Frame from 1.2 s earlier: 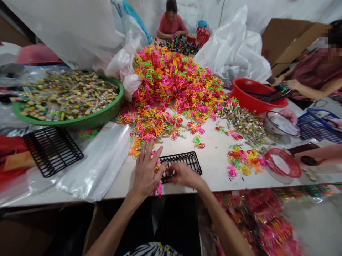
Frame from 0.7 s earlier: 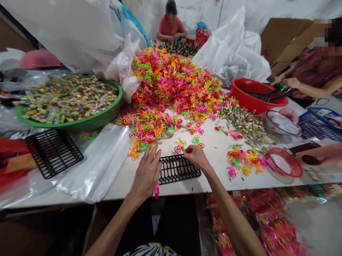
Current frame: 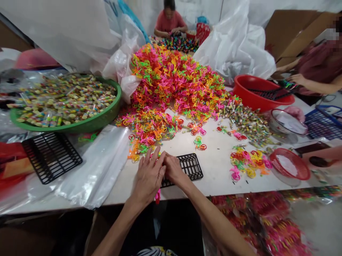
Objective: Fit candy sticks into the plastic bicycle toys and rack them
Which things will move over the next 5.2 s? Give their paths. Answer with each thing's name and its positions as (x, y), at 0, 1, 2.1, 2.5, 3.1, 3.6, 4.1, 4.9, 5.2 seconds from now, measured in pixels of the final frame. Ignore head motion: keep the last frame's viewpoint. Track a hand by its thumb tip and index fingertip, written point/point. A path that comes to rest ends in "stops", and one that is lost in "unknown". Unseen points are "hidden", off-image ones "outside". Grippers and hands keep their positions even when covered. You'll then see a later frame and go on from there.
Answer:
black slotted plastic rack: (180, 169) (174, 171) (176, 175) (176, 172) (177, 170) (176, 169) (173, 171) (175, 168) (175, 167)
orange and green toy bicycle: hidden (182, 146) (173, 175) (176, 173) (165, 175) (164, 179) hidden hidden hidden
red-wheeled orange toy bicycle: hidden hidden (182, 146) (182, 146) (182, 146) (182, 146) (181, 142) (171, 149) (168, 152)
left hand: (162, 167)/(165, 152) (160, 167)/(163, 154) (152, 191)/(153, 165) (159, 195)/(158, 168) (160, 190)/(160, 169) (163, 191)/(161, 166) (160, 178)/(163, 160) (158, 168)/(159, 150) (158, 168)/(159, 150)
right hand: (162, 164)/(159, 161) (182, 154)/(183, 151) (168, 181)/(172, 181) (170, 180)/(171, 180) (163, 180)/(164, 181) (164, 183)/(161, 183) (187, 139)/(185, 140) (170, 160)/(172, 156) (162, 159)/(166, 157)

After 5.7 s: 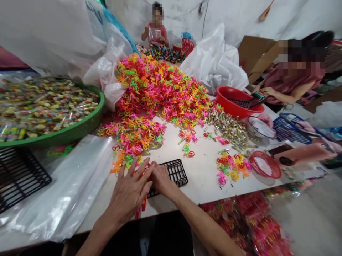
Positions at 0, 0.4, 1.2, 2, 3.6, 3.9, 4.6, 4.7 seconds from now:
black slotted plastic rack: (163, 178) (162, 181) (163, 179) (140, 193) (155, 186) (154, 186) stops
red and orange toy bicycle: (186, 135) (183, 134) (157, 190) hidden hidden hidden hidden hidden
pink and red toy bicycle: hidden hidden hidden hidden (173, 142) (171, 145) (165, 165) (160, 168)
left hand: (147, 181)/(154, 165) (148, 182)/(153, 168) (147, 185)/(150, 168) (125, 201)/(127, 179) (141, 190)/(144, 169) stops
right hand: (150, 173)/(149, 170) (184, 140)/(184, 141) (152, 193)/(151, 196) (129, 157)/(129, 145) (180, 144)/(174, 139) (179, 146)/(176, 143) (159, 176)/(161, 172) (154, 179)/(157, 176)

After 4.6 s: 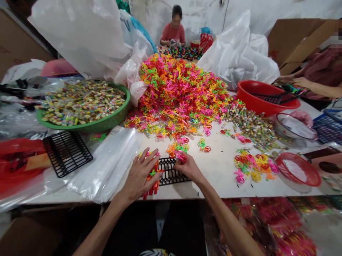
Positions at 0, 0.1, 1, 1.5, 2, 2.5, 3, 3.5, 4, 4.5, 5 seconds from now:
pink and red toy bicycle: (181, 156) (176, 158) (171, 157) (170, 159) hidden hidden hidden hidden hidden hidden hidden
pink toy bicycle: hidden hidden hidden hidden hidden (181, 134) (182, 143) (162, 177) hidden hidden hidden
green and yellow toy bicycle: hidden hidden hidden hidden hidden hidden (179, 152) (179, 152) (183, 150) (179, 156) (168, 160)
right hand: (174, 165)/(177, 161) (170, 166)/(173, 165) (164, 160)/(165, 163) (168, 160)/(166, 160) (163, 163)/(161, 163) (184, 135)/(181, 136) (182, 149)/(180, 150) (165, 182)/(161, 181) (187, 144)/(186, 147) (177, 163)/(179, 161) (165, 161)/(165, 160)

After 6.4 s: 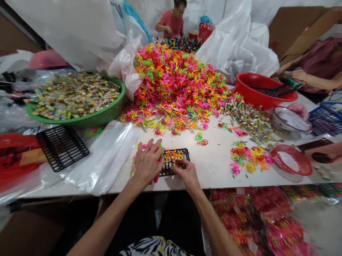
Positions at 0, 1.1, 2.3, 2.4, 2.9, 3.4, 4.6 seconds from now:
orange and yellow toy bicycle: (173, 156) (156, 174) (158, 173) (157, 174) hidden hidden hidden
yellow and pink toy bicycle: hidden (183, 125) (166, 154) (164, 157) hidden hidden hidden
red and orange toy bicycle: hidden hidden hidden hidden (172, 126) (185, 135) (172, 168)
left hand: (163, 156)/(166, 150) (162, 162)/(167, 149) stops
right hand: (171, 167)/(174, 164) (185, 128)/(184, 125) (166, 154)/(163, 154) (166, 155)/(163, 154) (175, 129)/(173, 131) (186, 139)/(189, 143) (167, 170)/(167, 172)

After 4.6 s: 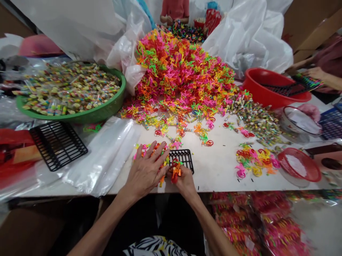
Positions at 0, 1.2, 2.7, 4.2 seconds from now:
red-wheeled toy bicycle: (181, 130) (181, 130) (187, 142) hidden
red-wheeled multicolor toy bicycle: hidden hidden (187, 128) (188, 141)
right hand: (171, 172)/(171, 174) (185, 148)/(187, 151) (189, 151)/(189, 151) (193, 153)/(192, 147)

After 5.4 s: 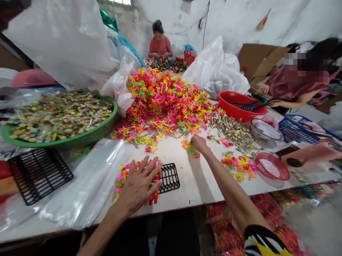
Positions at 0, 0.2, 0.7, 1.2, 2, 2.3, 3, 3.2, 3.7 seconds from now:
yellow-wheeled orange toy bicycle: (187, 144) (190, 139) (178, 173) (169, 180) (164, 186) (168, 185) (167, 185) (169, 181) (164, 184)
left hand: (159, 180)/(163, 163) (146, 167)/(148, 151) (163, 178)/(167, 167) (163, 178)/(167, 166) (162, 176)/(165, 164) (164, 178)/(168, 167) (162, 177)/(167, 166) (162, 177)/(167, 166) (166, 180)/(168, 167)
right hand: (193, 141)/(192, 141) (190, 148)/(190, 147) (171, 181)/(173, 181) (162, 184)/(162, 186) (162, 188)/(159, 190) (161, 187)/(159, 189) (162, 187)/(159, 189) (162, 185)/(161, 190) (161, 191)/(158, 187)

